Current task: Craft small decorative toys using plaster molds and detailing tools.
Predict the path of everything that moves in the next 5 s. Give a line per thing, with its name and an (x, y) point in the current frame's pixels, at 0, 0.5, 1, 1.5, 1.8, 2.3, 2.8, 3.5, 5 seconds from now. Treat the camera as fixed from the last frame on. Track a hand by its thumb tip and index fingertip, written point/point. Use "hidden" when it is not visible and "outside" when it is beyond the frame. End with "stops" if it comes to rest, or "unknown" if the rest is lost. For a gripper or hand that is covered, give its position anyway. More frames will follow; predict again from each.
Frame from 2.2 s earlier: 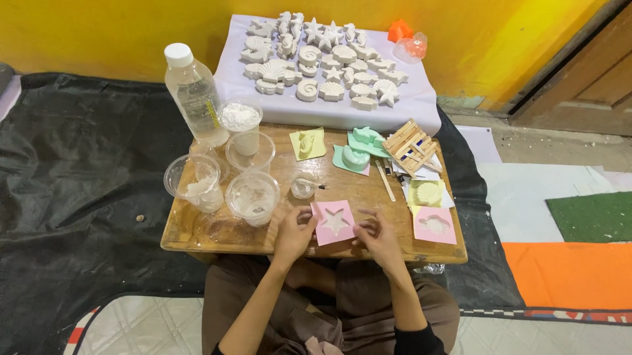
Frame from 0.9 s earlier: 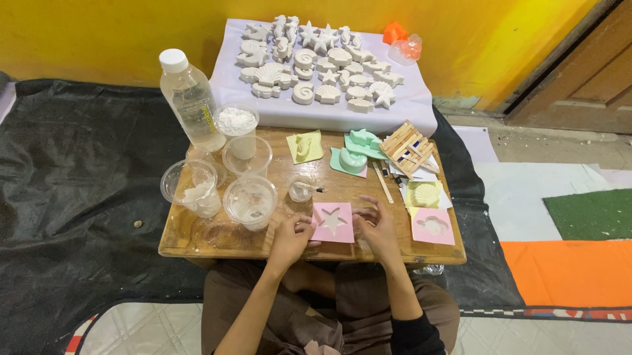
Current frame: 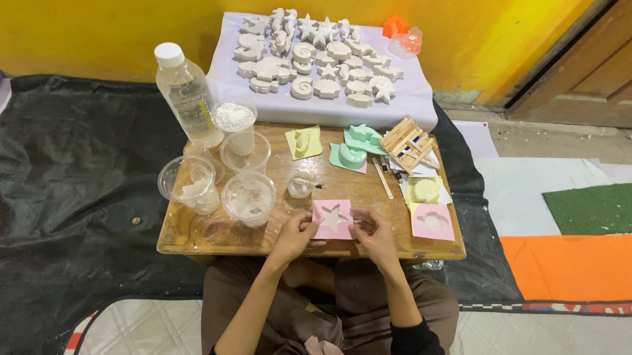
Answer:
pink starfish silicone mold: (332, 219) (335, 224) (335, 224) (333, 224) (334, 223) (335, 222) (335, 222) (338, 228) (345, 222)
left hand: (320, 222)/(321, 214) (321, 228)/(323, 226) (323, 224)/(319, 221) (318, 227)/(317, 223) (318, 225)/(315, 222) (318, 226)/(317, 224) (318, 220)/(314, 215) (323, 227)/(321, 220) (366, 243)/(366, 212)
right hand: (348, 227)/(353, 208) (349, 226)/(354, 204) (354, 223)/(358, 203) (353, 225)/(357, 203) (354, 225)/(359, 204) (354, 228)/(358, 210) (356, 222)/(362, 204) (364, 220)/(372, 199) (339, 240)/(337, 207)

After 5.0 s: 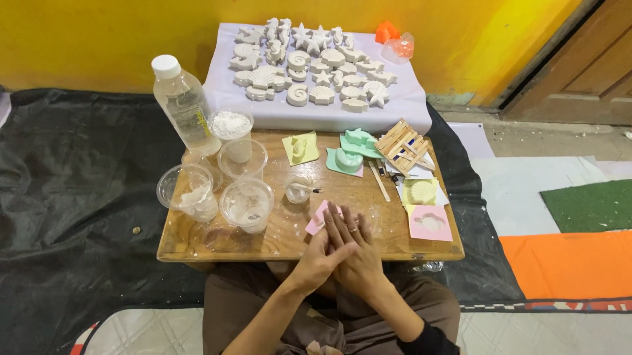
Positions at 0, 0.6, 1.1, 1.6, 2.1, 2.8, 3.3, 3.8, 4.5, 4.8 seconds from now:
left hand: (355, 246)/(355, 216) (351, 241)/(349, 235) (331, 223)/(334, 219) (359, 241)/(355, 239) (340, 234)/(341, 232) (323, 231)/(318, 207) (313, 228)/(310, 218) (301, 226)/(301, 216) (313, 231)/(310, 220) (311, 232)/(311, 222)
right hand: (329, 245)/(325, 212) (329, 263)/(315, 232) (345, 258)/(326, 235) (344, 260)/(352, 264) (351, 258)/(351, 241) (331, 281)/(327, 247) (348, 227)/(361, 208) (340, 230)/(350, 210) (350, 227)/(358, 201) (347, 231)/(355, 207)

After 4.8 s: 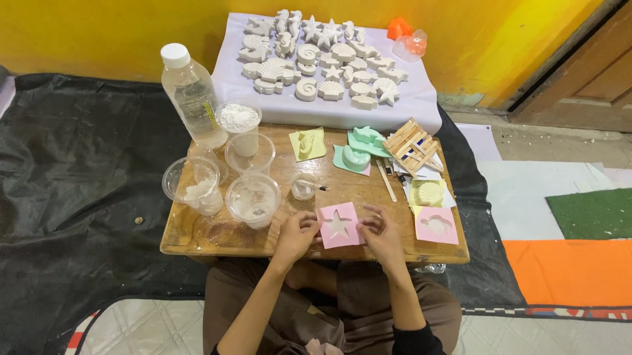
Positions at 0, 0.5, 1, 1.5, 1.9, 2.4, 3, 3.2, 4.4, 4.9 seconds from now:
wooden popsicle-stick panel: (412, 146) (412, 146) (412, 146) (412, 146) (412, 146) (412, 146) (411, 144) (411, 142) (374, 212) (373, 211)
left hand: (321, 226)/(321, 216) (322, 221)/(321, 220) (320, 223)/(320, 223) (323, 219)/(321, 206) (324, 220)/(321, 208) (321, 222)/(322, 213) (319, 218)/(313, 194) (319, 218)/(313, 194) (326, 219)/(322, 201) (323, 217)/(317, 196)
right hand: (357, 227)/(366, 204) (363, 222)/(371, 199) (365, 219)/(375, 198) (362, 218)/(373, 195) (358, 220)/(369, 198) (365, 216)/(373, 191) (430, 165)/(437, 155) (428, 165)/(435, 158) (391, 193)/(395, 199) (388, 193)/(390, 191)

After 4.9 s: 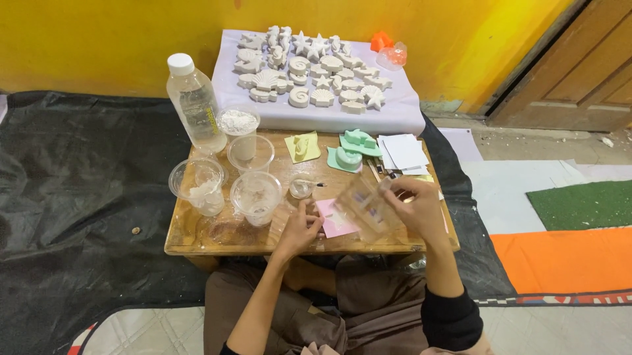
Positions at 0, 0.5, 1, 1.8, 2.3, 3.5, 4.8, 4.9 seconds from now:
wooden popsicle-stick panel: (367, 208) (379, 192) (380, 187) (373, 192) (373, 190) (346, 223) (352, 212) (371, 191)
left hand: (319, 219)/(312, 200) (326, 216)/(319, 204) (321, 215)/(316, 218) (323, 216)/(318, 222) (323, 215)/(321, 219) stops
right hand: (380, 191)/(382, 190) (384, 187)/(384, 192) (386, 188)/(384, 191) (381, 183)/(379, 188) (379, 182)/(378, 191) (363, 205)/(370, 212) (370, 199)/(375, 205) (376, 194)/(377, 199)

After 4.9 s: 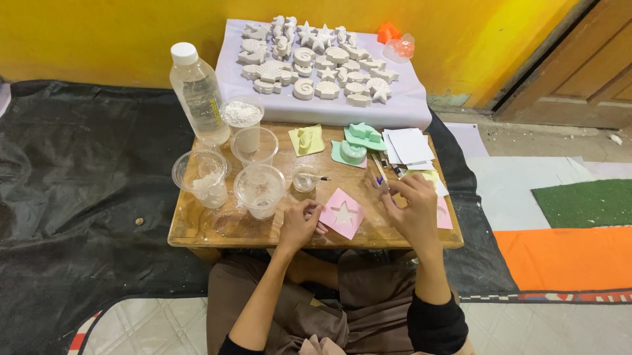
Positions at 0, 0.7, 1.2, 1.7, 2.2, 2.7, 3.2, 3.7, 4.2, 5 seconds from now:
wooden popsicle-stick panel: (378, 187) (380, 188) (379, 186) (382, 183) (380, 184) (369, 201) (358, 210) (365, 205) (376, 192) (364, 202)

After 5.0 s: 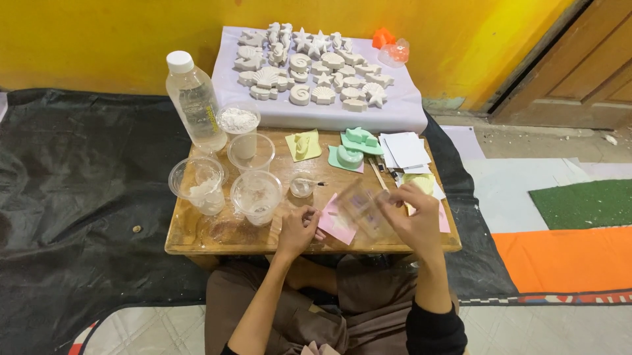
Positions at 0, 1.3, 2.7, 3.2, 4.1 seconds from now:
wooden popsicle-stick panel: (362, 208) (389, 193) (357, 216) (360, 215) (371, 201)
left hand: (326, 218)/(325, 219) (328, 212)/(326, 212) (337, 232)/(327, 229) (328, 226)/(326, 226) (334, 227)/(333, 225)

